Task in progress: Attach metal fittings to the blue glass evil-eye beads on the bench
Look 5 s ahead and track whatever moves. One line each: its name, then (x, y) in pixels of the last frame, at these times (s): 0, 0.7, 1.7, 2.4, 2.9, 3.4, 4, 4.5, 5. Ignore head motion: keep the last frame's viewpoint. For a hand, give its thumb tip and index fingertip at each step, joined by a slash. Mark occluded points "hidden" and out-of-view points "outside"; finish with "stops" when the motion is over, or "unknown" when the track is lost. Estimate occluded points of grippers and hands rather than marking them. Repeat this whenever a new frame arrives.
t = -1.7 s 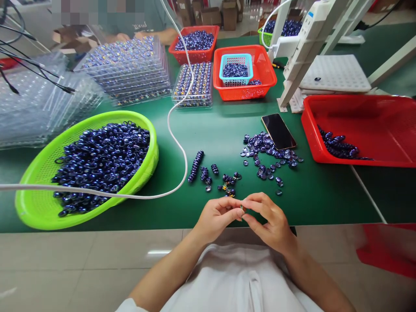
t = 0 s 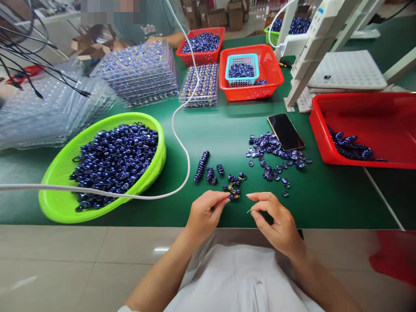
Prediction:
small blue ring shell: (231, 197) (246, 200) (252, 206) (250, 206) (247, 203) (243, 204) hidden hidden hidden
left hand: (226, 199)/(231, 196) (248, 205)/(249, 197) (250, 211)/(258, 203) (250, 212)/(254, 207) (248, 205)/(247, 201) (246, 205)/(245, 203) (250, 210)/(256, 203) (252, 208)/(252, 208) (249, 204)/(249, 203)
right hand: (256, 213)/(252, 215) (257, 215)/(254, 216) (256, 206)/(257, 211) (253, 206)/(256, 210) (253, 204)/(251, 204) (256, 213)/(255, 212) (258, 208)/(255, 212) (256, 209)/(254, 209) (252, 221)/(251, 213)

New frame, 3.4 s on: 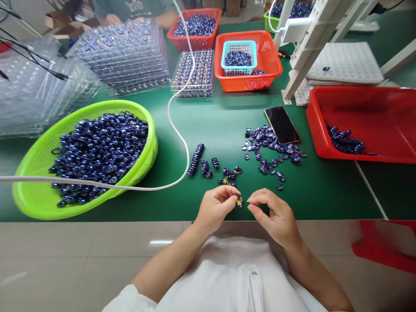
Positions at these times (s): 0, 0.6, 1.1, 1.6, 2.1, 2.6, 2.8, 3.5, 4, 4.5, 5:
blue bead with gold metal fitting: (239, 202) (246, 202) (245, 208) (243, 206) (243, 202) (244, 207) (246, 206) (247, 209) stops
left hand: (241, 198)/(240, 196) (245, 203)/(250, 196) (247, 201)/(247, 200) (244, 197)/(244, 196) (244, 195)/(244, 191) (245, 199)/(245, 195) (246, 200)/(246, 196) (248, 204)/(250, 198) (244, 205)/(250, 201) (245, 204)/(247, 199) (246, 205)/(249, 203)
right hand: (251, 206)/(250, 205) (252, 201)/(250, 205) (251, 201)/(249, 202) (246, 213)/(246, 205) (245, 208)/(245, 199) (255, 211)/(247, 211) (255, 208)/(248, 204) (255, 207)/(250, 203) (254, 206)/(249, 204) (254, 203)/(250, 204) (252, 203)/(249, 205)

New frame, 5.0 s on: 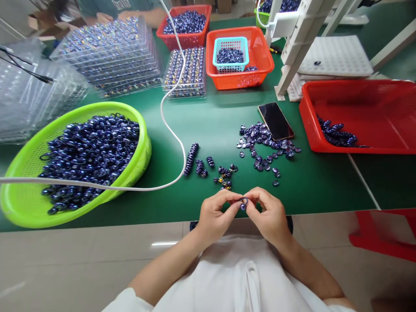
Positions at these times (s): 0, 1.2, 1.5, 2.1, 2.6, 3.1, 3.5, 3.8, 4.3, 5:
blue bead with gold metal fitting: (243, 206) (241, 202) (233, 198) (238, 200) (240, 198) (244, 203) (243, 204) (244, 198) (241, 206) (241, 208)
small blue oval cap: (276, 183) (247, 189) (236, 193) (240, 194) (241, 192) (243, 197) hidden hidden hidden hidden
left hand: (241, 203)/(244, 201) (244, 200)/(244, 195) (236, 194)/(235, 191) (238, 196)/(237, 191) (240, 196)/(240, 190) (241, 202)/(244, 197) (238, 202)/(243, 198) (240, 202)/(244, 191) (243, 198)/(240, 201) (249, 217)/(251, 202)
right hand: (248, 200)/(245, 203) (250, 194)/(247, 189) (245, 199)/(239, 192) (246, 200)/(242, 196) (245, 197)/(242, 194) (245, 200)/(241, 194) (242, 198)/(237, 196) (247, 196)/(243, 192) (247, 201)/(243, 193) (244, 212)/(240, 211)

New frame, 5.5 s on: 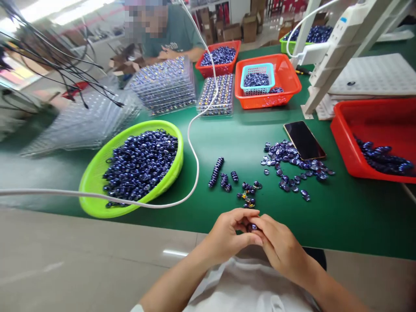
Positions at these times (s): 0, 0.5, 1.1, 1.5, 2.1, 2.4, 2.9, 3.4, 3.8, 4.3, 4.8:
blue bead with gold metal fitting: hidden (248, 205) (250, 203) (268, 210) (271, 219) (272, 228) (268, 227) (272, 226) (268, 226) (268, 226) (264, 229)
small blue ring shell: hidden hidden hidden hidden (229, 188) (229, 188) (229, 188) (229, 188) (228, 188) (233, 204) (262, 213)
left hand: (264, 242)/(260, 215) (159, 168)/(145, 157) (244, 206)/(250, 197) (251, 209)/(257, 202) (272, 223)/(271, 219) (272, 231)/(272, 230) (269, 228)/(270, 227) (233, 199)/(234, 192) (230, 192)/(229, 191) (231, 204)/(230, 206) (265, 219)/(263, 209)
right hand: (260, 234)/(248, 221) (275, 215)/(267, 208) (255, 206)/(249, 202) (267, 209)/(264, 211) (274, 222)/(269, 214) (272, 232)/(266, 227) (277, 229)/(266, 224) (279, 227)/(276, 229) (275, 226)/(273, 228) (275, 225)/(274, 229) (272, 230)/(269, 231)

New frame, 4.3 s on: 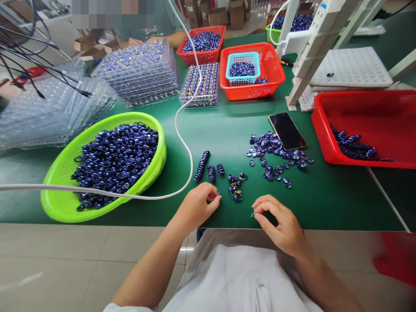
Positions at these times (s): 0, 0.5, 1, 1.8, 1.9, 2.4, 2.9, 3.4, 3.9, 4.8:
blue bead with gold metal fitting: (253, 215) (249, 218) (254, 215) (250, 210) (249, 210) (246, 209) (243, 209) (249, 210) (254, 206) (251, 217)
small blue ring shell: (218, 197) (245, 203) (247, 201) (249, 208) (248, 208) (244, 203) (242, 204) hidden hidden hidden
left hand: (218, 197)/(217, 199) (249, 208)/(248, 199) (245, 204)/(248, 199) (248, 211)/(255, 206) (247, 212)/(256, 207) (246, 204)/(246, 199) (245, 206)/(245, 204) (252, 206)/(253, 203) (253, 211)/(255, 202) (254, 207)/(255, 205)
right hand: (260, 214)/(259, 217) (256, 219)/(253, 220) (258, 213)/(257, 213) (253, 207)/(253, 210) (252, 207)/(253, 211) (252, 203)/(249, 204) (255, 216)/(252, 213) (253, 213)/(251, 213) (257, 206)/(260, 211) (264, 218)/(252, 217)

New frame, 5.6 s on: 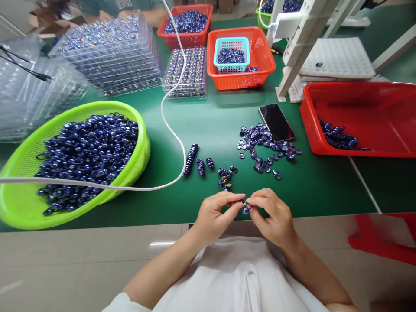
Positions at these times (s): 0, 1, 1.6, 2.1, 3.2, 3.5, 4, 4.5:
blue bead with gold metal fitting: (246, 209) (242, 208) (241, 207) (242, 207) (244, 200) (235, 196) (243, 204) (239, 199)
small blue oval cap: hidden hidden hidden hidden (270, 171) (266, 174) (248, 193) (242, 194)
left hand: (242, 205)/(247, 199) (239, 204)/(244, 202) (240, 205)/(245, 196) (240, 203)/(242, 200) (242, 197)/(243, 196) (235, 192)/(236, 190) (241, 200)/(243, 196) (242, 197)/(240, 192)
right hand: (252, 206)/(247, 205) (250, 205)/(243, 204) (249, 203)/(246, 203) (249, 201)/(244, 202) (272, 173)/(268, 169) (269, 179)/(262, 176) (251, 195)/(250, 194) (248, 201)/(246, 198)

